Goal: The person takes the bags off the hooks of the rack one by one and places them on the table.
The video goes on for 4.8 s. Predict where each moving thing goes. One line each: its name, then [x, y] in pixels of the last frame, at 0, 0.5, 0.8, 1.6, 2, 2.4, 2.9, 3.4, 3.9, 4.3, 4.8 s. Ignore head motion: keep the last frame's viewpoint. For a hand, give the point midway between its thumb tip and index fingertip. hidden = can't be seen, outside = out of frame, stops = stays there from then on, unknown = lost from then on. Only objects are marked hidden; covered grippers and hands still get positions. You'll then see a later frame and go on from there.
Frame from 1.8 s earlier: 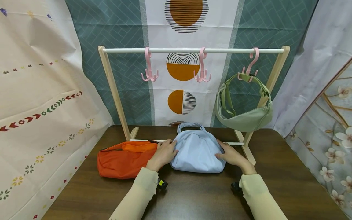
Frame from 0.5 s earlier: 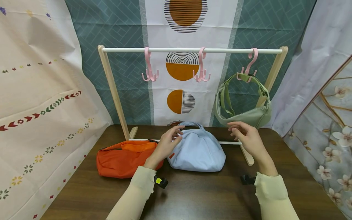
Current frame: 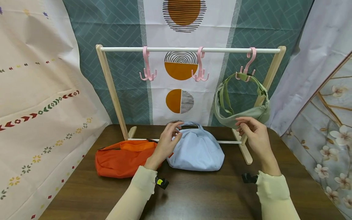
left hand: [181, 128] [182, 128] [186, 125] [195, 119] [195, 118] [193, 119] [194, 119] [201, 112] [208, 106] [212, 102] [215, 99]
right hand: [237, 121] [238, 120] [244, 115] [261, 84] [261, 63] [256, 54] [249, 49] [246, 51] stops

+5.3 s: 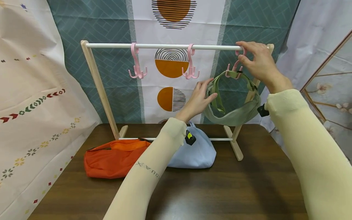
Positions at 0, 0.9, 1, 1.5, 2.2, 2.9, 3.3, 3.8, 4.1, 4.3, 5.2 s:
sage green shoulder bag: [235, 116] [235, 117] [235, 117] [231, 121] [230, 118] [228, 126] [223, 132] [218, 137] [216, 138] stops
left hand: [214, 86] [215, 84] [214, 85] [211, 86] [214, 73] [212, 79] [205, 86] [197, 94] [191, 96] [189, 96] [188, 99]
right hand: [237, 49] [237, 49] [237, 49] [237, 48] [237, 49] [237, 49] [238, 48] [246, 52] [247, 66] [247, 75] [250, 110]

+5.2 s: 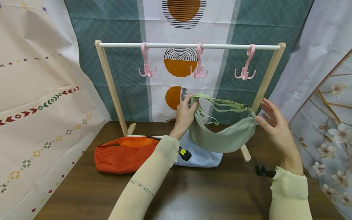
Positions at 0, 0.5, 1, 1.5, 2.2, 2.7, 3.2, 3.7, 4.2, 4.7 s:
sage green shoulder bag: [222, 139] [227, 141] [239, 146] [249, 150] [254, 159] [253, 158] [252, 158] [251, 159] stops
left hand: [196, 98] [198, 102] [208, 114] [216, 120] [229, 138] [228, 138] [229, 141] [231, 142] [227, 135] [215, 123]
right hand: [259, 109] [251, 115] [274, 113] [284, 115] [280, 129] [275, 139] [271, 144] [272, 145] [263, 132] [241, 128]

